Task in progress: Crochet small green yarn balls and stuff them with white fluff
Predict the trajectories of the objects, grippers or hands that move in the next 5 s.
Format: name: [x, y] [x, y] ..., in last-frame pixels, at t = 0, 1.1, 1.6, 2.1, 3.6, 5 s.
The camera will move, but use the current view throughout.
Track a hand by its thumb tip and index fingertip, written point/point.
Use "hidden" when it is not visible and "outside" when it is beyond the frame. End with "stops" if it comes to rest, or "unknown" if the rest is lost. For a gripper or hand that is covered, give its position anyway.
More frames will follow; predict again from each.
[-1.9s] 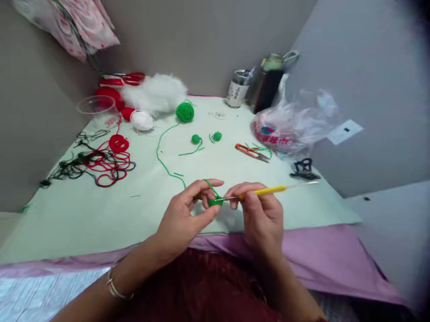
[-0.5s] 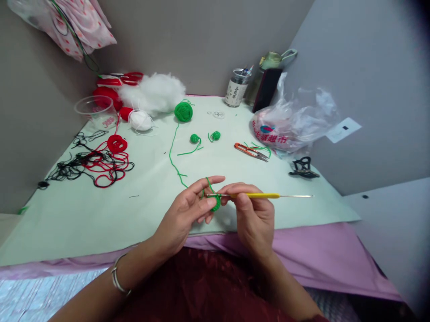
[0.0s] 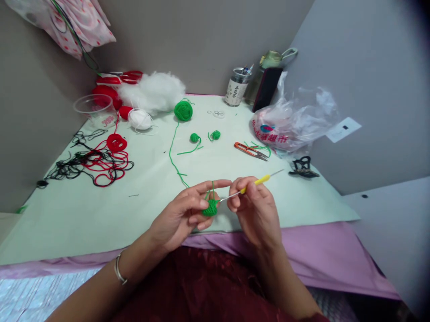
yellow-handled crochet hook: [254, 184] [258, 185] [234, 246] [261, 199] [249, 235] [256, 192]
green crochet piece with working yarn: [210, 208] [216, 202] [213, 200] [220, 204] [211, 199] [219, 208]
left hand: [213, 204]/[230, 186] [222, 201]/[212, 171] [221, 201]/[211, 172] [224, 199]/[217, 172] [212, 197]/[216, 177] [225, 206]/[226, 182]
right hand: [247, 181]/[238, 190] [242, 186]/[234, 190] [218, 210]/[208, 206] [231, 196]/[222, 195] [223, 210]/[214, 205] [236, 191]/[228, 195]

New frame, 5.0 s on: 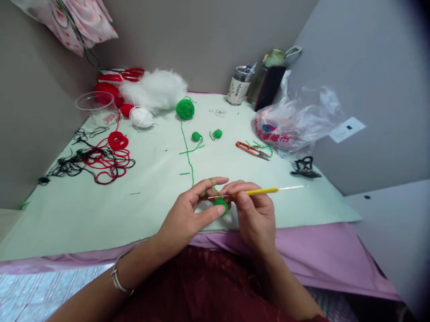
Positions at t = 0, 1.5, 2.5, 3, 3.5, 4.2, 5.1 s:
yellow-handled crochet hook: [259, 191] [259, 181] [270, 184] [268, 184] [270, 187] [262, 191] [274, 198]
green crochet piece with working yarn: [221, 207] [237, 216] [231, 201] [218, 202] [214, 200] [216, 201] [212, 199]
right hand: [239, 190]/[231, 194] [254, 185]/[246, 195] [253, 182]/[245, 186] [249, 182]/[239, 188] [246, 186]/[235, 191] [238, 189]/[230, 189] [245, 194]/[233, 194]

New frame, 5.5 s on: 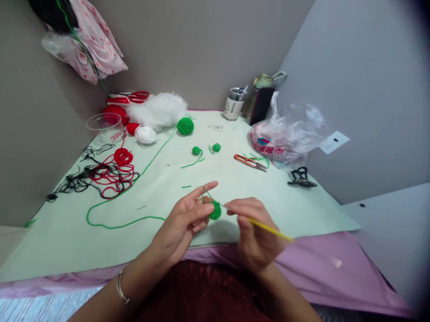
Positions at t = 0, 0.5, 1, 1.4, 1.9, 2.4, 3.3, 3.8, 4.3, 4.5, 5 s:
yellow-handled crochet hook: [267, 228] [240, 249] [262, 202] [260, 196] [253, 259] [268, 206] [263, 202] [266, 198] [266, 253] [280, 231] [266, 198]
green crochet piece with working yarn: [214, 210] [214, 210] [226, 213] [217, 213] [212, 210] [215, 213] [224, 215] [217, 215] [212, 210] [216, 210] [215, 214]
left hand: [220, 205]/[218, 182] [220, 202]/[221, 184] [228, 216]/[228, 191] [224, 216]/[224, 193] [217, 210]/[224, 192] [219, 208]/[221, 188] [228, 216]/[226, 193] [221, 218]/[224, 191] [217, 211]/[222, 190] [219, 209]/[220, 189] [220, 212]/[222, 189]
right hand: [236, 213]/[225, 209] [222, 215]/[214, 207] [236, 198]/[229, 201] [244, 197]/[234, 202] [224, 224]/[212, 220] [245, 205]/[235, 207] [241, 201]/[233, 203] [248, 200]/[238, 204] [230, 228]/[221, 223] [241, 220]/[230, 216] [249, 198]/[239, 204]

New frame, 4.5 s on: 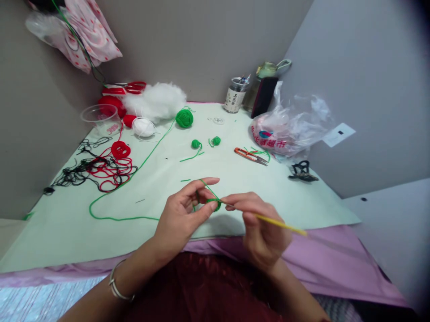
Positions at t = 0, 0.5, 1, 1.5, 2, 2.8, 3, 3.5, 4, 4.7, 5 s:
yellow-handled crochet hook: [281, 224] [267, 191] [268, 238] [272, 203] [267, 193] [262, 198] [253, 230] [262, 202] [266, 194] [260, 234] [267, 214]
left hand: [218, 202]/[219, 182] [219, 206]/[221, 183] [218, 205]/[222, 184] [218, 199]/[219, 178] [220, 206]/[221, 180] [220, 202]/[222, 181] [222, 202]/[220, 179] [226, 210]/[226, 184] [218, 209]/[221, 182] [214, 201]/[219, 183] [213, 202]/[219, 184]
right hand: [241, 213]/[229, 210] [250, 191]/[239, 197] [230, 218]/[219, 214] [248, 199]/[238, 201] [247, 195]/[236, 199] [242, 197]/[229, 199] [224, 209]/[215, 202] [236, 197]/[229, 198] [246, 193]/[235, 197] [228, 215]/[219, 210] [233, 209]/[223, 208]

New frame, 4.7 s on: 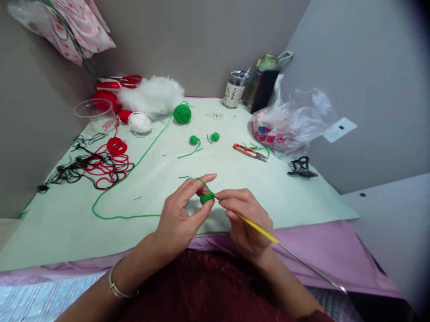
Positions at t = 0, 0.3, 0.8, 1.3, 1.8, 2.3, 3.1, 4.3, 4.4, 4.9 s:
yellow-handled crochet hook: [259, 231] [266, 210] [242, 246] [268, 206] [262, 205] [259, 197] [265, 189] [268, 198] [262, 200] [267, 197]
green crochet piece with working yarn: [207, 199] [207, 200] [215, 204] [206, 199] [215, 202] [219, 207] [212, 207] [212, 206] [217, 206] [213, 204]
left hand: [212, 198]/[218, 180] [212, 199]/[218, 180] [220, 199]/[218, 176] [210, 194]/[210, 173] [222, 200]/[219, 175] [221, 199]/[224, 179] [215, 211]/[223, 186] [218, 200]/[218, 178] [222, 203]/[220, 178] [218, 197]/[222, 181]
right hand: [227, 212]/[217, 206] [232, 205]/[222, 204] [219, 211]/[211, 205] [243, 196]/[233, 197] [230, 199]/[221, 196] [239, 192]/[230, 193] [244, 193]/[233, 197] [243, 197]/[233, 198] [237, 195]/[228, 196] [244, 194]/[233, 194]

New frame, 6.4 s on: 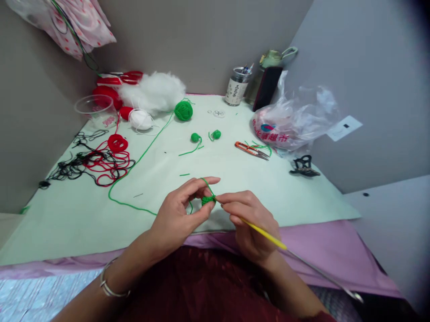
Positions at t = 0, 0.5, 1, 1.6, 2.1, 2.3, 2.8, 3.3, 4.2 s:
yellow-handled crochet hook: [267, 235] [259, 232] [272, 202] [250, 233] [270, 189] [260, 195] [264, 186] [265, 233] [241, 239]
green crochet piece with working yarn: [208, 200] [214, 204] [207, 198] [216, 208] [211, 206] [221, 209] [213, 206] [208, 202] [214, 207]
left hand: [214, 201]/[219, 181] [218, 198]/[219, 177] [211, 195]/[215, 175] [223, 196]/[228, 176] [214, 197]/[226, 180] [227, 208]/[227, 179] [221, 206]/[220, 178] [216, 202]/[219, 177] [222, 199]/[220, 174]
right hand: [232, 216]/[221, 211] [230, 208]/[219, 203] [246, 196]/[236, 196] [224, 204]/[216, 196] [253, 189]/[242, 193] [239, 193]/[229, 195] [247, 188]/[236, 195] [227, 217]/[215, 214] [220, 208]/[212, 201]

